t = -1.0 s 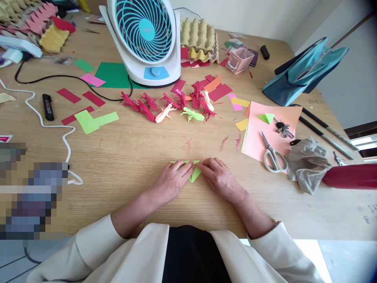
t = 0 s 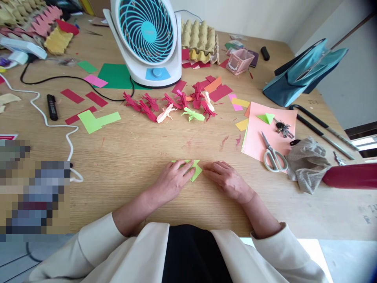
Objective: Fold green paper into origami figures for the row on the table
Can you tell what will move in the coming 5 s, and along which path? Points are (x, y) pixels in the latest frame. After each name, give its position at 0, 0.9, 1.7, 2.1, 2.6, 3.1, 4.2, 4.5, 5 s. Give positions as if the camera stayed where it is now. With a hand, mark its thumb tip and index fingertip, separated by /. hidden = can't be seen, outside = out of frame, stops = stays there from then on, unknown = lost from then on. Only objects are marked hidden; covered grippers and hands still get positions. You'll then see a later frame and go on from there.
left hand: (186, 177)/(195, 170) (187, 176)/(197, 166) (187, 189)/(200, 179) (184, 164)/(185, 157) (187, 163)/(187, 159) (189, 163)/(189, 155) (187, 159)/(188, 161) (187, 158)/(189, 161) (185, 152)/(189, 159)
right hand: (211, 177)/(202, 175) (205, 175)/(195, 169) (205, 174)/(197, 171) (199, 173)/(192, 170) stops

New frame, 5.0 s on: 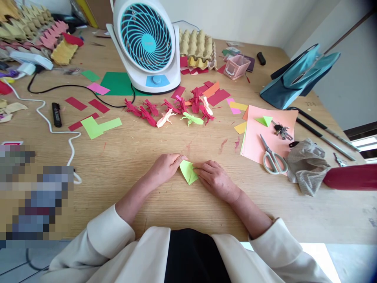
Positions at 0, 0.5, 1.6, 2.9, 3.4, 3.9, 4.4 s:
left hand: (184, 156)/(188, 163) (191, 166)/(189, 164) (189, 173)/(195, 169) (183, 180)/(194, 174) (184, 180)/(194, 176) (181, 181)/(194, 178) (182, 183)/(195, 180)

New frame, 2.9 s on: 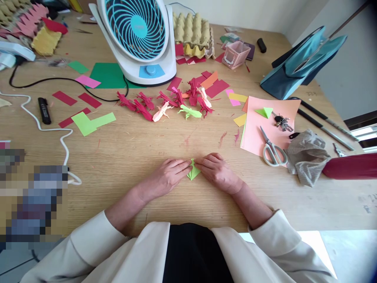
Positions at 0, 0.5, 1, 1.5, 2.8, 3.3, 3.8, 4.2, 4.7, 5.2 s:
left hand: (182, 175)/(194, 169) (183, 176)/(193, 171) (180, 176)/(194, 173) (181, 178)/(194, 175) (179, 181)/(195, 178) (178, 181)/(193, 179) (178, 181)/(194, 179) (178, 181)/(193, 179) (180, 180)/(192, 177) (185, 169)/(192, 163)

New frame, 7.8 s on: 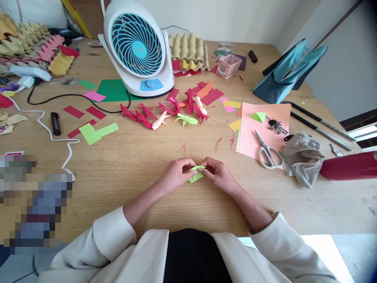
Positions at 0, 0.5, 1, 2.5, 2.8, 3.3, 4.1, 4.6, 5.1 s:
light green folded paper: (197, 174) (198, 177) (201, 168) (196, 165) (191, 164) (191, 166) (190, 171) (193, 174) (193, 175)
left hand: (197, 172)/(194, 174) (198, 170)/(195, 177) (194, 166)/(192, 173) (190, 165)/(191, 166) (188, 162)/(188, 158) (185, 162)/(187, 157) (187, 169)/(185, 166) (189, 173)/(197, 168) (189, 174)/(197, 171)
right hand: (198, 169)/(201, 172) (199, 168)/(203, 172) (206, 159)/(210, 164) (203, 161)/(202, 165) (202, 164)/(202, 164) (200, 171)/(200, 171) (200, 169)/(199, 172) stops

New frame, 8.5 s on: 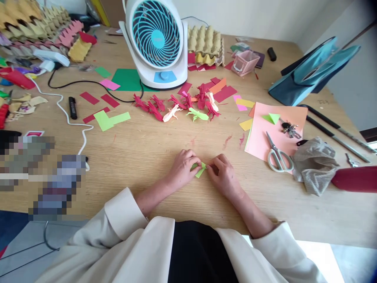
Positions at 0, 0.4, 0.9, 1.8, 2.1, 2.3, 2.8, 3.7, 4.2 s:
left hand: (201, 167)/(200, 167) (200, 165)/(199, 166) (200, 165)/(198, 166) (201, 166)/(200, 163) (200, 165)/(200, 164) (198, 165)/(201, 164) (195, 172)/(203, 168) stops
right hand: (208, 166)/(209, 170) (209, 166)/(210, 170) (209, 164)/(210, 168) (209, 175)/(202, 169) (209, 174)/(203, 167) (210, 174)/(203, 166) (211, 175)/(204, 168) (212, 178)/(204, 171) (214, 175)/(207, 170)

